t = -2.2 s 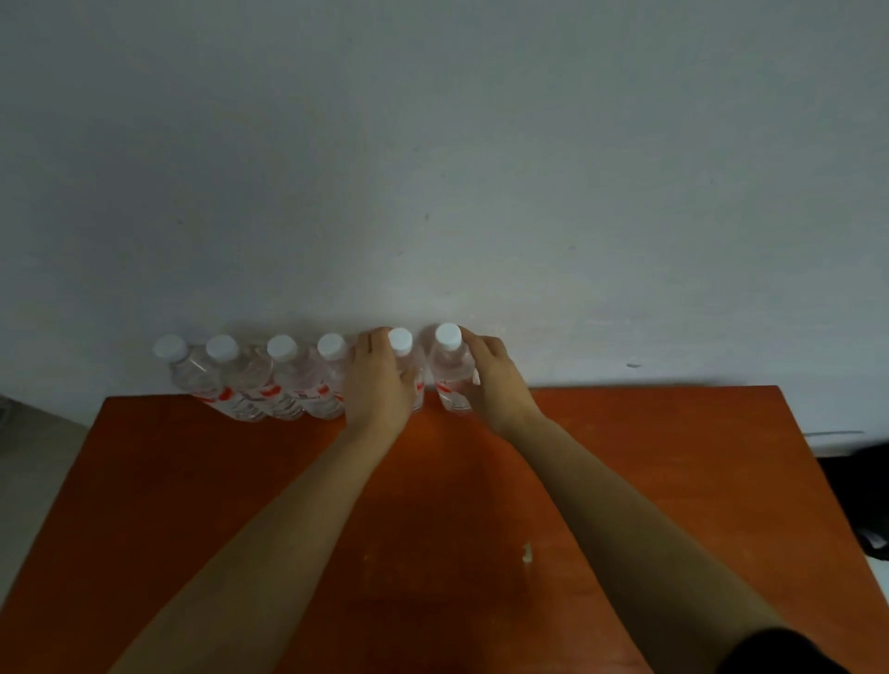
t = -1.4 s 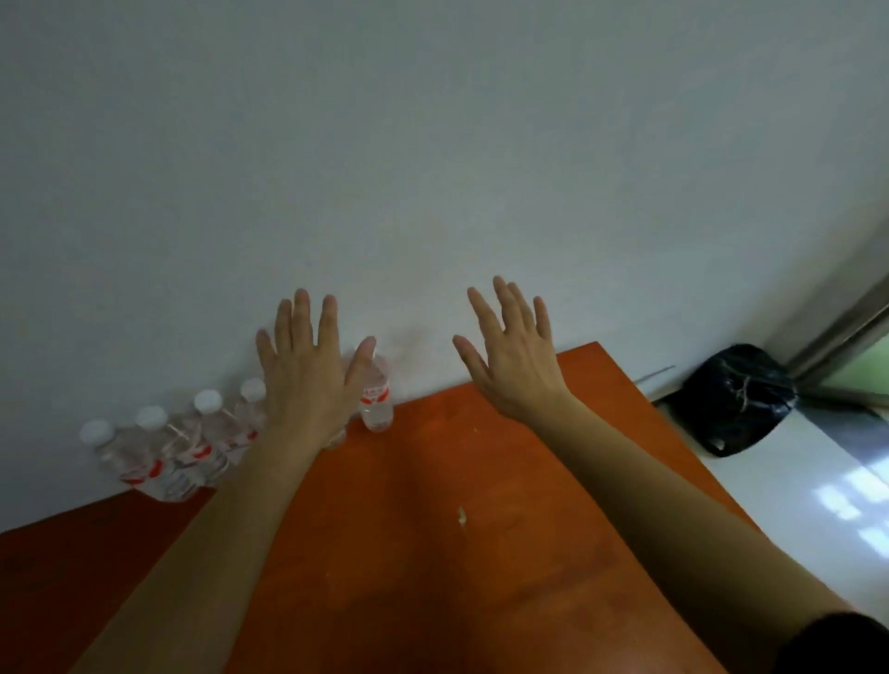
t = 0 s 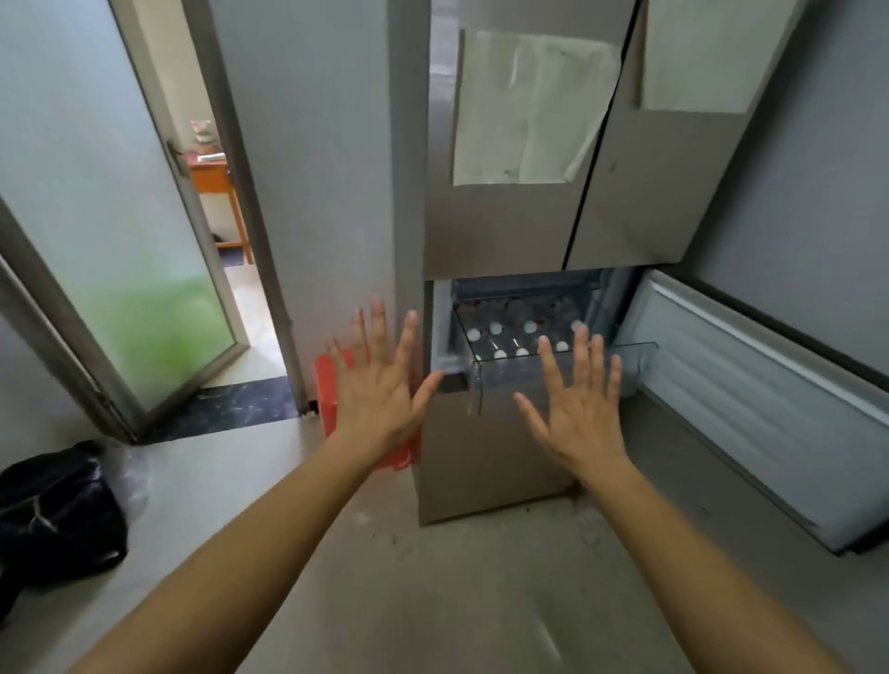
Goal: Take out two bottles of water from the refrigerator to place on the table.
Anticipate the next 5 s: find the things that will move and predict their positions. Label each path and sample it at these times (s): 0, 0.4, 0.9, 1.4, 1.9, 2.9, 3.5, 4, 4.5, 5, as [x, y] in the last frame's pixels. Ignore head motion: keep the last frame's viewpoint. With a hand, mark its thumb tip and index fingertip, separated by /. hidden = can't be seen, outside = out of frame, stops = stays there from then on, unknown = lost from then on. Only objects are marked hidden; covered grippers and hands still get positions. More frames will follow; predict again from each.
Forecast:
clear water bottle with white cap: hidden hidden hidden hidden [527, 323] [552, 325] [554, 322] [557, 290] [462, 323] outside
clear water bottle with white cap: [567, 314] [567, 314] [567, 314] [567, 314] [579, 319] [605, 324] [606, 330] [593, 299] [490, 314] outside
left hand: [439, 368]/[403, 310] [564, 335]/[547, 294] [569, 324]/[551, 301] [548, 324]/[537, 313] [536, 338]/[527, 329] [554, 337]/[538, 317] [560, 338]/[548, 319] [556, 306]/[530, 276] [458, 343]/[417, 310] outside
right hand: [522, 395]/[551, 340] [643, 355]/[679, 322] [609, 324]/[614, 304] [571, 331]/[569, 318] [572, 337]/[567, 330] [592, 326]/[599, 320] [597, 346]/[602, 327] [578, 318]/[582, 286] [468, 338]/[465, 287] outside

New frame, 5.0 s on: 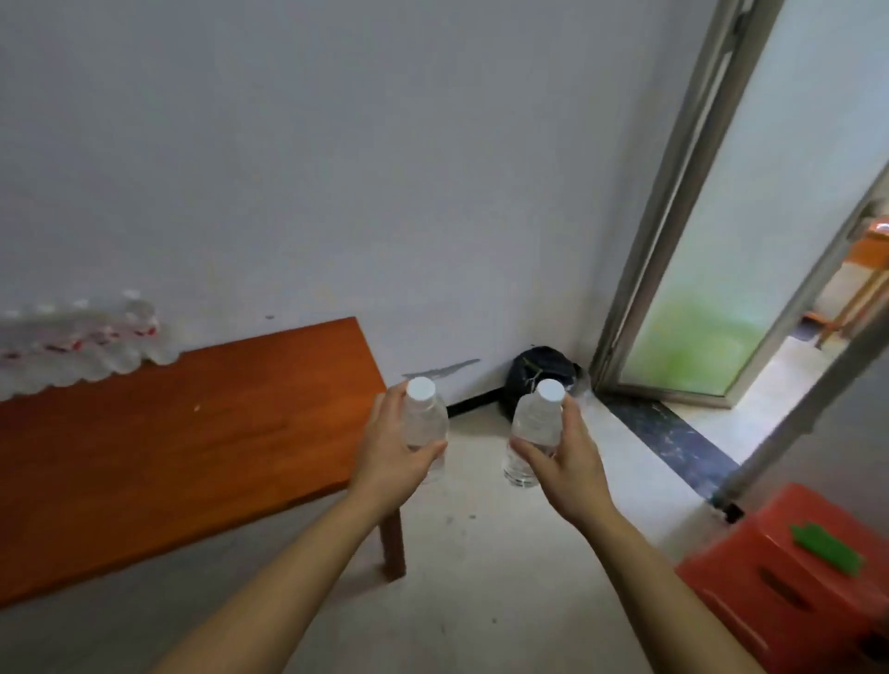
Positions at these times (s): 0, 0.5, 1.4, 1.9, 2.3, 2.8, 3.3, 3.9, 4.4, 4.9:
clear water bottle with white cap: [424, 424] [171, 380] outside [1, 337] [12, 334] outside hidden hidden hidden hidden
clear water bottle with white cap: [535, 432] [264, 355] [81, 324] [39, 331] [33, 324] [37, 319] hidden hidden hidden hidden
left hand: [446, 439]/[419, 387] [199, 383]/[155, 358] [33, 347]/[7, 328] [28, 346]/[16, 332] [36, 344]/[18, 322] [44, 284]/[49, 276] [305, 280]/[317, 248] [846, 563]/[882, 507] outside outside
right hand: [514, 443]/[544, 395] [262, 379]/[274, 336] [96, 352]/[106, 320] [53, 354]/[68, 334] [61, 350]/[72, 315] [129, 290]/[147, 273] [370, 329]/[411, 307] outside unknown

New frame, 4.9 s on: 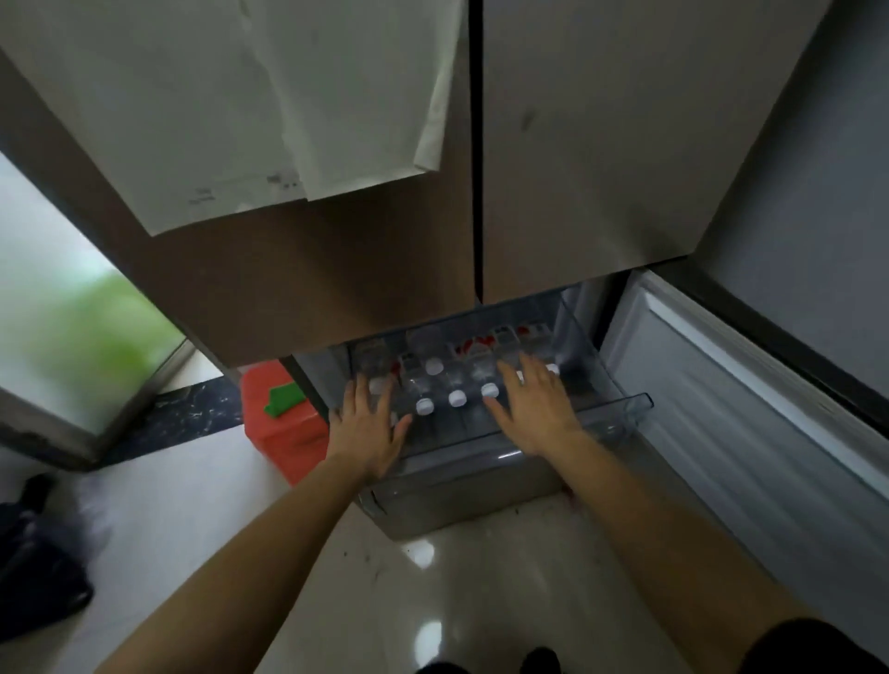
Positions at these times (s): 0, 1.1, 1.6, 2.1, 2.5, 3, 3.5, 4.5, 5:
clear water bottle with white cap: [371, 361] [379, 373] [399, 392] [410, 426] [392, 412] [392, 405] [226, 485] hidden hidden
clear water bottle with white cap: [426, 349] [433, 361] [469, 376] [484, 407] [477, 408] [478, 392] [374, 415] hidden hidden
left hand: [408, 412]/[388, 376] [385, 423]/[391, 390] [412, 388]/[395, 382] [416, 418]/[404, 405] [408, 421]/[375, 390] [414, 413]/[389, 388] [268, 476]/[179, 466] unknown
right hand: [488, 396]/[503, 360] [444, 402]/[436, 389] [450, 373]/[459, 362] [471, 396]/[479, 385] [454, 433]/[476, 389] [468, 410]/[477, 373] [359, 447]/[367, 370] unknown

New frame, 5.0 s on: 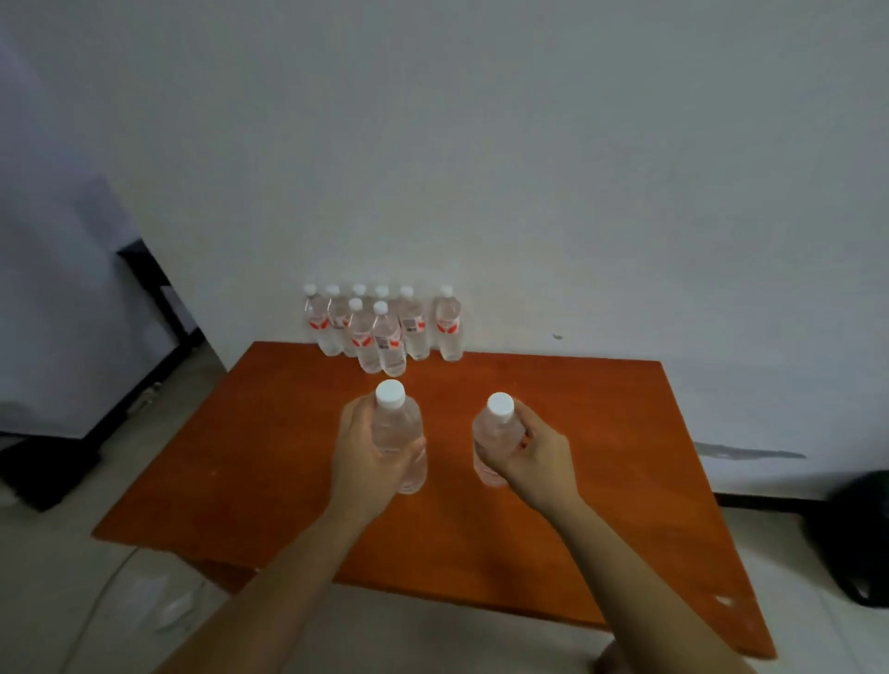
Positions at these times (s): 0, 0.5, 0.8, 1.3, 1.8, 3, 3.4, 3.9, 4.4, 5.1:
clear water bottle with white cap: [399, 436] [334, 359] [296, 338] [304, 322] [305, 318] hidden hidden hidden hidden hidden
clear water bottle with white cap: [496, 439] [406, 354] [347, 342] [330, 326] [325, 320] hidden hidden hidden hidden hidden
left hand: [422, 443]/[385, 394] [348, 357]/[319, 331] [307, 334]/[290, 318] [311, 324]/[302, 307] [312, 321]/[304, 300] outside unknown
right hand: [478, 435]/[496, 404] [393, 362]/[403, 332] [338, 349]/[350, 323] [323, 333]/[335, 312] [331, 333]/[340, 293] unknown

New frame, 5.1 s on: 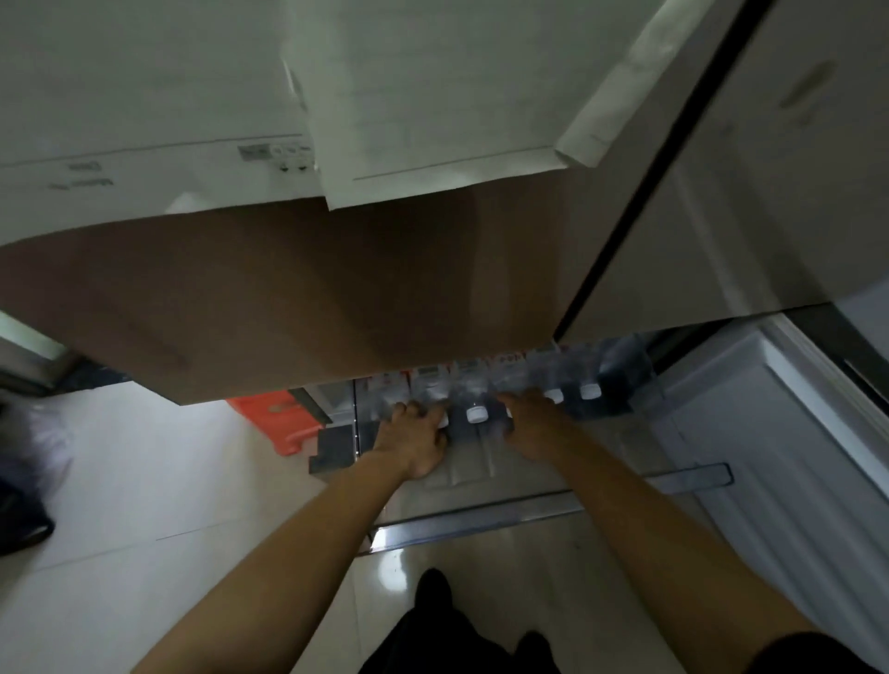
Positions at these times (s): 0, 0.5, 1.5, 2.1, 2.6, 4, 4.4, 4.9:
clear water bottle with white cap: [432, 386] [430, 388] [449, 431] [417, 454] hidden hidden hidden hidden
clear water bottle with white cap: [510, 377] [514, 377] [538, 436] [581, 425] outside hidden hidden hidden
left hand: [444, 432]/[444, 397] [451, 434]/[444, 409] [491, 448]/[435, 409] [458, 445]/[394, 410] unknown
right hand: [503, 429]/[495, 392] [514, 439]/[495, 406] [513, 474]/[536, 400] [550, 457]/[582, 377] outside/[299, 617] unknown

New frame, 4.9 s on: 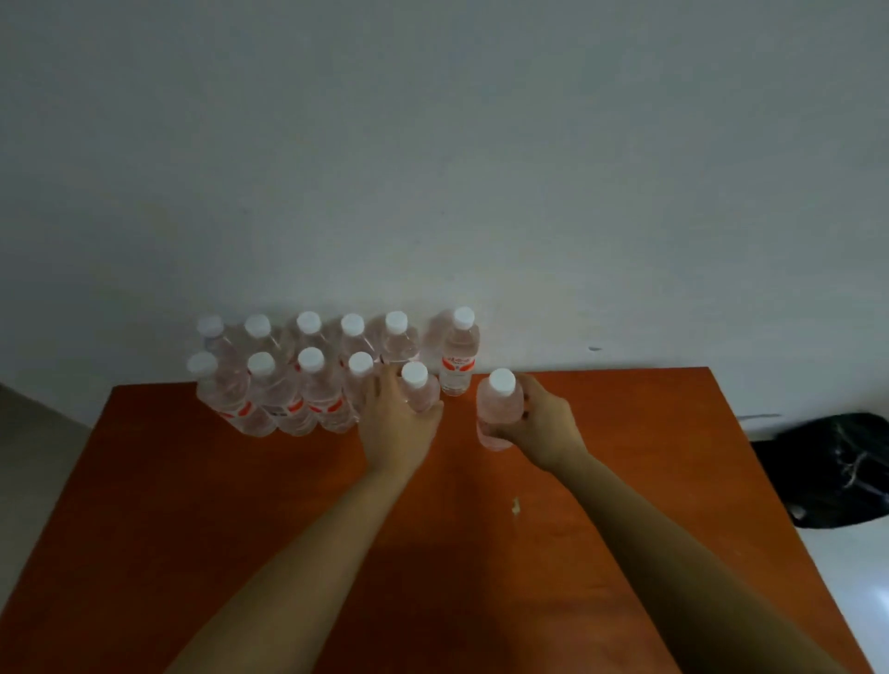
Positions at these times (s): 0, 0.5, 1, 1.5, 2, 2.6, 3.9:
clear water bottle with white cap: [418, 397] [422, 374] [421, 390] [437, 441] hidden hidden hidden
clear water bottle with white cap: [499, 409] [459, 379] [467, 386] hidden hidden hidden hidden
left hand: [440, 401]/[403, 367] [438, 364]/[406, 353] [417, 378]/[405, 352] [628, 412]/[592, 335] unknown
right hand: [481, 430]/[504, 381] [451, 393]/[464, 361] [457, 396]/[490, 359] [739, 480]/[791, 435] unknown

